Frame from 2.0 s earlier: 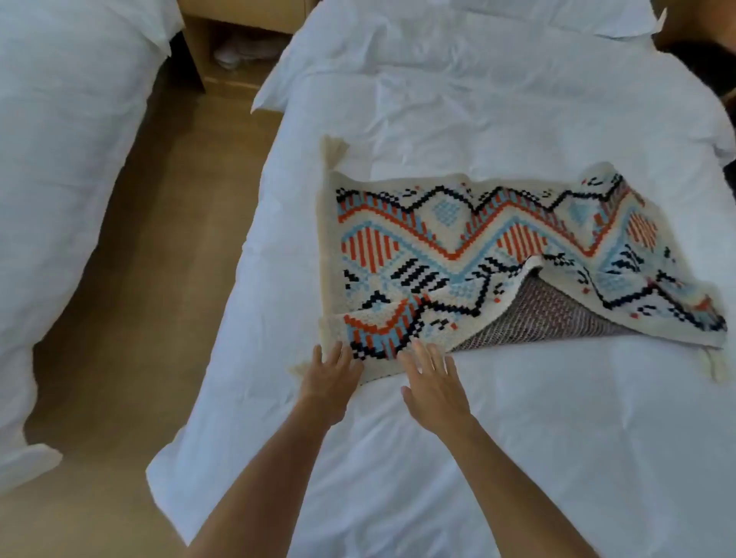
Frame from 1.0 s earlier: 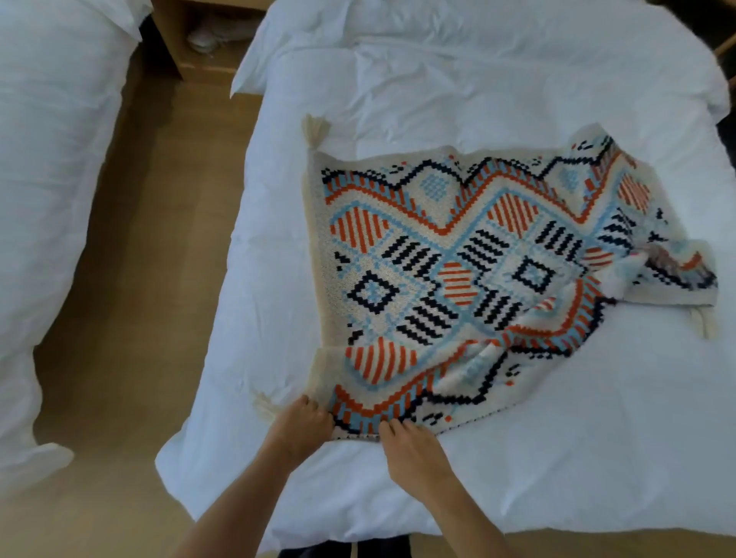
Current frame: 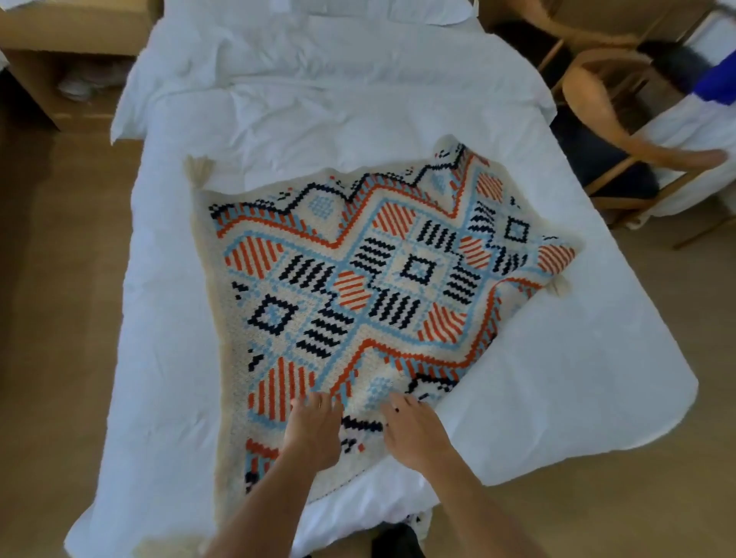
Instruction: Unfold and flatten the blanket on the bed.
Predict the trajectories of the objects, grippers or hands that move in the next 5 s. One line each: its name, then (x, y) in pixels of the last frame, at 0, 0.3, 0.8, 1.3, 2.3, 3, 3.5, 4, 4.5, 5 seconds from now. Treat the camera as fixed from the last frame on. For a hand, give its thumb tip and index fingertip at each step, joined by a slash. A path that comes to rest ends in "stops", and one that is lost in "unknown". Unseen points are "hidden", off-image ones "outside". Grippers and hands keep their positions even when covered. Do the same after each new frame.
patterned knit blanket with tassels: (374, 293) (374, 293) (374, 293) (374, 293) (413, 277) (444, 278) (404, 278) (420, 279) (408, 282) (420, 283)
left hand: (330, 427)/(333, 393) (422, 400)/(418, 370) (511, 368)/(500, 344) (537, 329)/(527, 313) (545, 334)/(531, 315) (565, 371)/(550, 350) (541, 362)/(529, 339) (548, 377)/(540, 355) (502, 407)/(497, 375) (500, 399)/(477, 380)
right hand: (386, 419)/(383, 397) (490, 390)/(481, 368) (580, 360)/(570, 343) (598, 315)/(587, 302) (607, 309)/(598, 309) (670, 366)/(659, 358) (572, 348)/(564, 335) (616, 360)/(606, 364) (564, 383)/(547, 370) (549, 375)/(544, 384)

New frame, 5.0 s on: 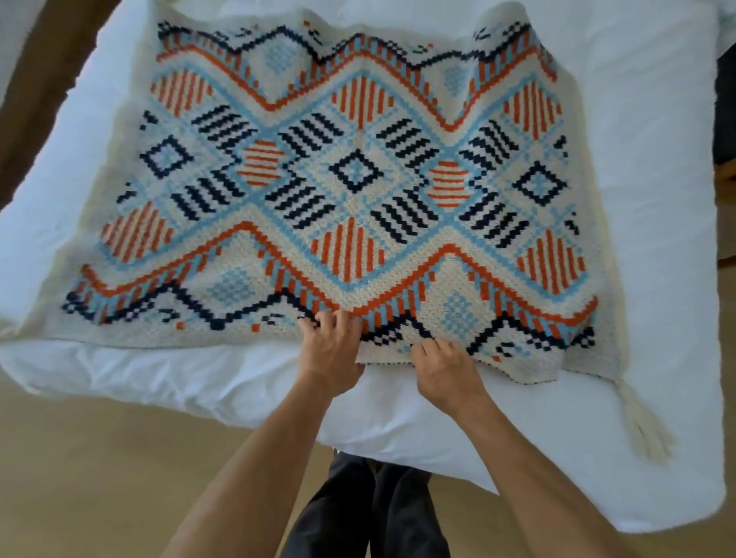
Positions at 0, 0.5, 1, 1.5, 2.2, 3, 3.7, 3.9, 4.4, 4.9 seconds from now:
patterned knit blanket with tassels: (354, 190) (353, 190) (368, 181) (397, 190) (382, 163) (385, 169) (396, 157) (389, 163) (383, 168) (375, 175)
left hand: (359, 357)/(344, 323) (312, 366)/(322, 343) (460, 351)/(467, 332) (501, 365)/(517, 350) (498, 214)/(504, 197) (518, 134)/(512, 106) (548, 121)/(546, 90) (546, 123)/(543, 90) (542, 130)/(536, 97) (537, 133)/(527, 108)
right hand: (433, 358)/(426, 367) (433, 394)/(421, 387) (597, 400)/(587, 368) (645, 419)/(634, 394) (629, 224)/(614, 218) (559, 89)/(569, 68) (612, 101)/(619, 65) (579, 89)/(590, 70) (561, 86)/(561, 86) (549, 110)/(538, 83)

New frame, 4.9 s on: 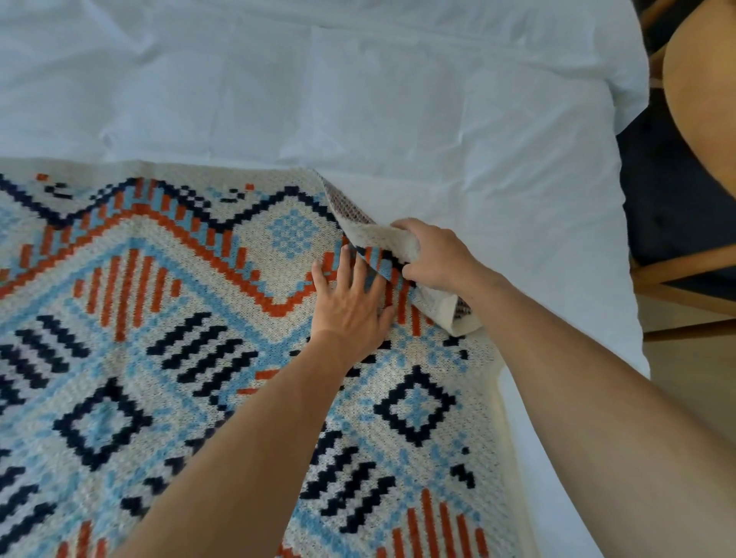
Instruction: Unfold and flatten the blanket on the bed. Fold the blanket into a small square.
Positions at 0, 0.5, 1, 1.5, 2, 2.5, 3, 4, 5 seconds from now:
patterned knit blanket with tassels: (161, 391) (163, 393) (162, 395) (126, 418) (126, 418) (147, 484) outside outside outside
left hand: (397, 301)/(382, 258) (399, 297)/(388, 246) (436, 353)/(425, 295) (427, 450)/(409, 377) outside/(417, 547) outside outside outside outside
right hand: (408, 269)/(391, 225) (528, 172)/(541, 109) (422, 267)/(437, 227) (376, 323)/(393, 274) outside/(480, 514) outside outside outside outside

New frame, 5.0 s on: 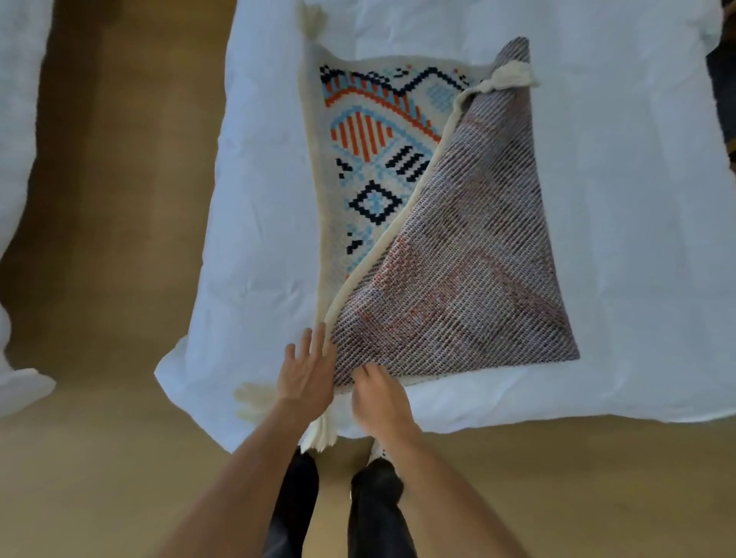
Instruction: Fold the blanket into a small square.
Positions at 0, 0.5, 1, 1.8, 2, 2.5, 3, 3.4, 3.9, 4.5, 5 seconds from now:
patterned knit blanket with tassels: (437, 230) (438, 228) (440, 228) (440, 231) (440, 231) (440, 231) (440, 231) (440, 231) (424, 206) (426, 198) (429, 218)
left hand: (325, 368)/(331, 337) (336, 409)/(355, 373) (339, 381)/(361, 356) (340, 372)/(349, 344) (295, 299)/(296, 272) outside outside outside (428, 83)/(440, 99) (414, 74)/(429, 88) (312, 61)/(329, 73)
right hand: (358, 381)/(355, 373) (475, 375)/(468, 355) (487, 376)/(478, 365) (461, 352)/(449, 341) (390, 302)/(390, 288) (93, 144)/(151, 123) (249, 86)/(294, 90) (383, 84)/(417, 101) (376, 149)/(391, 168) (380, 146)/(409, 158) (342, 160)/(374, 163)

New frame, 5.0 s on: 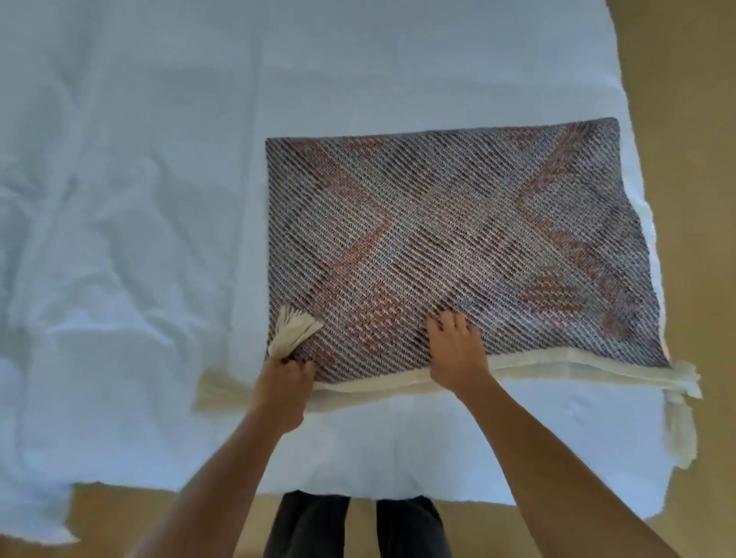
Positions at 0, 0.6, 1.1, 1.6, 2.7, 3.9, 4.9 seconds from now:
patterned knit blanket with tassels: (460, 253) (462, 255) (432, 253) (427, 260) (422, 259) (415, 264) (357, 260)
left hand: (297, 393)/(303, 369) (263, 426)/(268, 401) (326, 404)/(349, 379) (324, 419)/(343, 388) (549, 310)/(564, 278) (401, 231)/(421, 212) (263, 264)/(279, 230)
right hand: (433, 356)/(430, 317) (464, 396)/(448, 371) (567, 385)/(554, 361) (604, 423)/(595, 397) (652, 354)/(659, 351) (413, 351)/(422, 330) (263, 402)/(266, 385)

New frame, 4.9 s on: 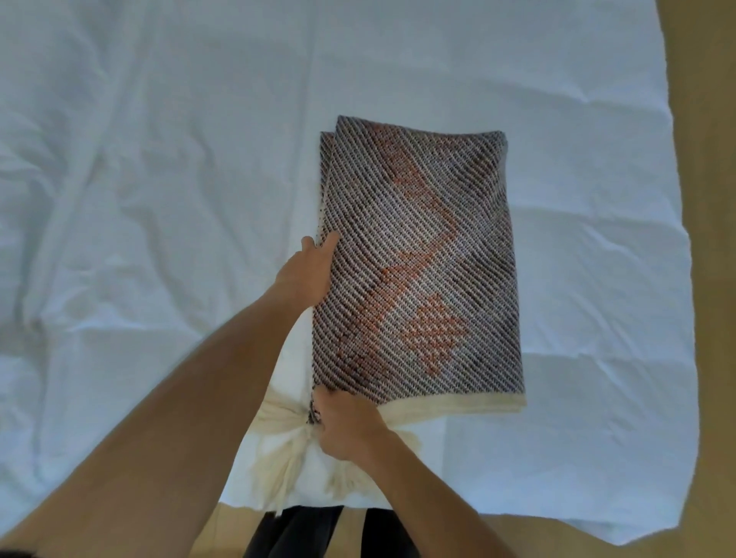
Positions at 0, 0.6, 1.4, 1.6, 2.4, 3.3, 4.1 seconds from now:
patterned knit blanket with tassels: (416, 270) (416, 268) (408, 270) (411, 271) (413, 269) (424, 334) (415, 352)
left hand: (321, 270)/(338, 234) (336, 219)/(340, 192) (347, 165)/(348, 131) (388, 194)/(385, 160) (357, 153)/(352, 134) (354, 377)/(380, 334) (435, 376)/(419, 325)
right hand: (323, 419)/(322, 399) (361, 339)/(359, 324) (441, 253)/(445, 229) (443, 222)/(448, 200) (472, 162)/(469, 143) (543, 377)/(532, 353) (451, 348)/(457, 312)

